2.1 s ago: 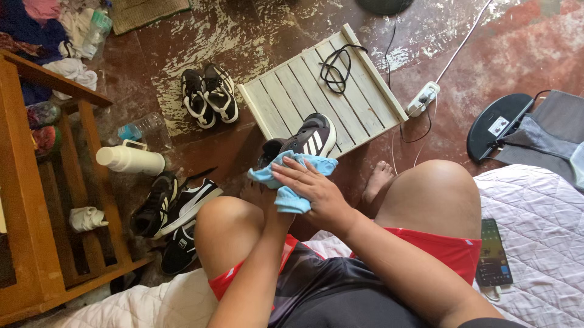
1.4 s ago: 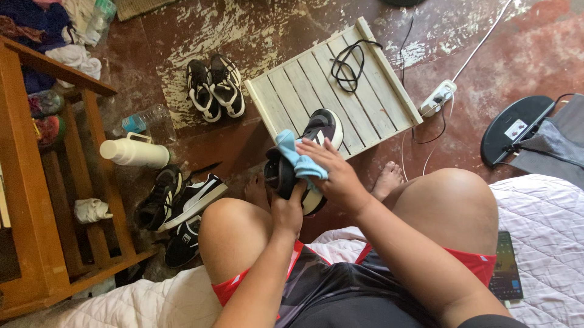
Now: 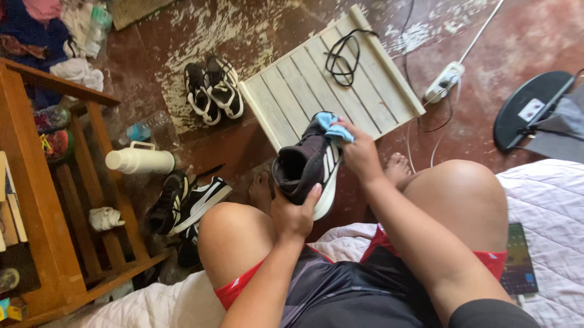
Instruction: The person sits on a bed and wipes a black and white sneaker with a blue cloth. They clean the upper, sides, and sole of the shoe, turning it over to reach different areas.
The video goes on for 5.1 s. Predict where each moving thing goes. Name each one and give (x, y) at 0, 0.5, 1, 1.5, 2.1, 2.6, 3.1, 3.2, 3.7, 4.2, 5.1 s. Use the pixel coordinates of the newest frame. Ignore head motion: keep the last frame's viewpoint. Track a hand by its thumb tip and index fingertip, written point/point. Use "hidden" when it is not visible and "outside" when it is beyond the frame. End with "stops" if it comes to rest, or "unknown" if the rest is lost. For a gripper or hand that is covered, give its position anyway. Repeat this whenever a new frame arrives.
black sneaker with three white stripes: (310, 164) (300, 155) (295, 164) (294, 180) (301, 167) (301, 171) (297, 173) (301, 171) (305, 176) (300, 180) (311, 174)
light blue cloth: (335, 128) (310, 192) (289, 178) (302, 137) (330, 130) (327, 122) (310, 170) (309, 186) (288, 178) (299, 144) (335, 152)
left hand: (318, 184)/(292, 170) (295, 186)/(284, 177) (287, 184)/(294, 179) (289, 187)/(289, 179) (304, 194)/(285, 178) (303, 192)/(280, 177) (283, 186)/(277, 176) (281, 184)/(280, 177) (278, 185)/(294, 183) (269, 185)/(287, 178) (279, 180)/(285, 172)
right hand: (336, 135)/(332, 124) (315, 211)/(297, 197) (288, 194)/(278, 173) (300, 145)/(289, 130) (317, 118)/(314, 112) (322, 116)/(330, 112) (311, 191)/(312, 176) (302, 208)/(299, 192) (288, 195)/(282, 176) (306, 148)/(301, 136) (324, 127)/(336, 120)

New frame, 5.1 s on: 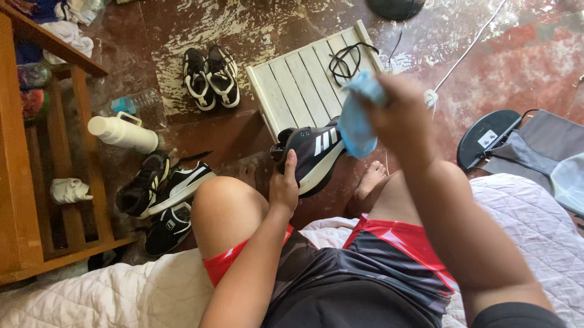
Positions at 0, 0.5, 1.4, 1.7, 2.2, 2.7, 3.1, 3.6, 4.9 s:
light blue cloth: (359, 116) (319, 152) (340, 170) (363, 135) (322, 156) (331, 157) (334, 136) (311, 144) (340, 111)
right hand: (354, 92)/(363, 88) (328, 137)/(341, 122) (356, 177)/(347, 172) (376, 128)/(364, 105) (324, 160)/(315, 128) (334, 149)/(330, 137) (321, 155)/(326, 137) (316, 162)/(310, 146) (346, 130)/(345, 119)

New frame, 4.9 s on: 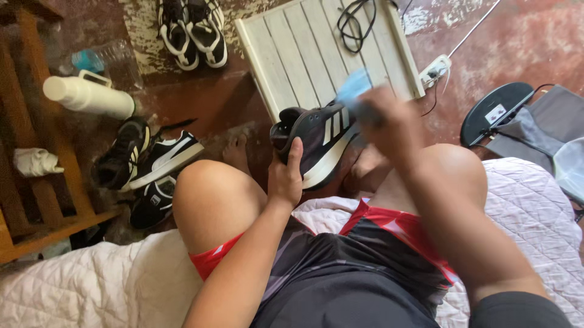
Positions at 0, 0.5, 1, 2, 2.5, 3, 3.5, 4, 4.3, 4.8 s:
black sneaker with three white stripes: (319, 138) (324, 133) (318, 141) (312, 118) (312, 125) (312, 134) (313, 123) (306, 129) stops
light blue cloth: (354, 90) (318, 130) (347, 112) (325, 121) (321, 87) (327, 92) (326, 150) (325, 108) (318, 85) (315, 82)
left hand: (295, 142)/(290, 135) (293, 143)/(295, 134) (299, 145)/(296, 135) (299, 140)/(304, 139) (316, 149)/(284, 130) (318, 150)/(289, 132) (309, 144)/(283, 135) (295, 140)/(282, 129) (295, 141)/(281, 130) (291, 143)/(264, 124)
right hand: (359, 113)/(360, 101) (317, 163)/(314, 137) (345, 115)/(348, 107) (327, 138)/(326, 116) (324, 84)/(322, 74) (328, 101)/(324, 90) (322, 170)/(327, 147) (324, 107)/(324, 96) (316, 85)/(317, 81) (310, 83)/(319, 71)

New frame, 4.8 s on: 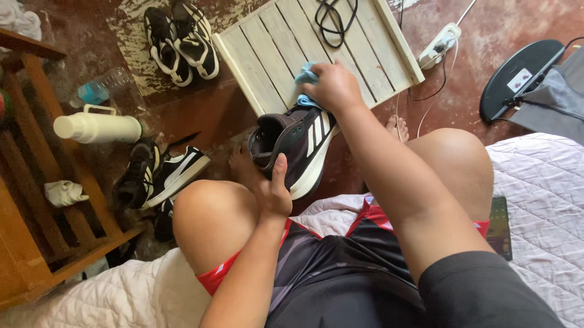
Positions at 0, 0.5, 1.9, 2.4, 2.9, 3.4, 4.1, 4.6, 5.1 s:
black sneaker with three white stripes: (297, 139) (289, 135) (293, 133) (290, 128) (288, 130) (297, 132) (305, 126) stops
light blue cloth: (308, 83) (306, 132) (328, 93) (318, 102) (315, 97) (321, 90) (284, 160) (305, 135) (325, 79)
left hand: (281, 157)/(256, 140) (264, 154)/(271, 140) (292, 187)/(257, 141) (292, 176)/(288, 122) (263, 189)/(285, 147) (279, 180)/(298, 146) (310, 177)/(272, 131) (313, 186)/(283, 136) (316, 177)/(296, 135)
right hand: (301, 85)/(311, 71) (305, 151)/(306, 134) (335, 105)/(335, 89) (315, 117)/(321, 101) (320, 103)/(321, 92) (328, 90)/(324, 80) (286, 193)/(283, 168) (295, 140)/(289, 123) (319, 75)/(314, 64)

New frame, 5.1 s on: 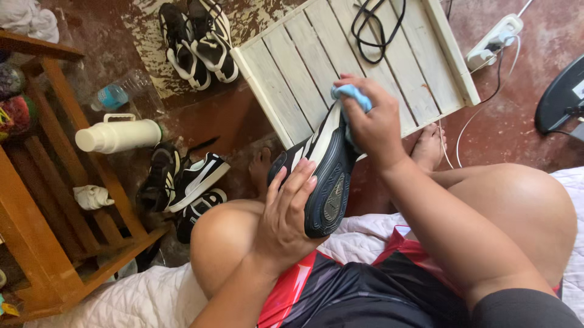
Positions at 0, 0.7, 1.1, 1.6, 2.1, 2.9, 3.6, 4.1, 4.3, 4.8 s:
black sneaker with three white stripes: (322, 164) (340, 159) (338, 158) (335, 152) (332, 158) (335, 160) (334, 156) (344, 153) (344, 153) (321, 131)
light blue cloth: (352, 100) (327, 206) (327, 171) (354, 84) (348, 94) (344, 182) (376, 116) (368, 101) (369, 118) (327, 152)
left hand: (335, 216)/(315, 178) (326, 190)/(307, 155) (334, 201)/(303, 156) (337, 207)/(297, 154) (341, 208)/(306, 157) (330, 204)/(290, 157) (335, 212)/(295, 159) (342, 219)/(299, 158) (350, 208)/(307, 156) (345, 184)/(296, 158)
right hand: (345, 96)/(340, 82) (300, 242)/(298, 208) (316, 170)/(311, 146) (345, 73)/(350, 66) (337, 90)/(343, 84) (340, 201)/(337, 175) (370, 100)/(370, 92) (367, 91)/(369, 84) (353, 123)/(357, 112) (327, 160)/(324, 146)

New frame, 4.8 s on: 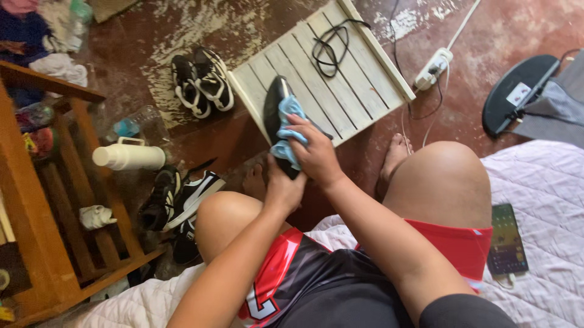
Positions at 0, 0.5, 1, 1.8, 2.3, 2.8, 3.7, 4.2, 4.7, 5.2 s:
black sneaker with three white stripes: (287, 126) (279, 133) (292, 133) (292, 139) (291, 142) (292, 137) (292, 142) (289, 141) stops
light blue cloth: (288, 134) (283, 134) (287, 147) (275, 100) (272, 101) (286, 130) (277, 107) (279, 121) (284, 129) (274, 96)
left hand: (310, 167)/(270, 150) (268, 139)/(258, 127) (272, 90)/(262, 81) (270, 88)/(269, 86) (273, 84)/(270, 88) (278, 88)/(270, 88) (277, 89)/(271, 90) (277, 89)/(269, 87) stops
right hand: (289, 140)/(285, 129) (276, 162)/(277, 126) (284, 166)/(282, 139) (272, 91)/(270, 73) (270, 127)/(262, 101) (289, 153)/(281, 135) (278, 111)/(273, 91) (284, 140)/(275, 116) (287, 143)/(282, 120) (275, 101)/(271, 79)

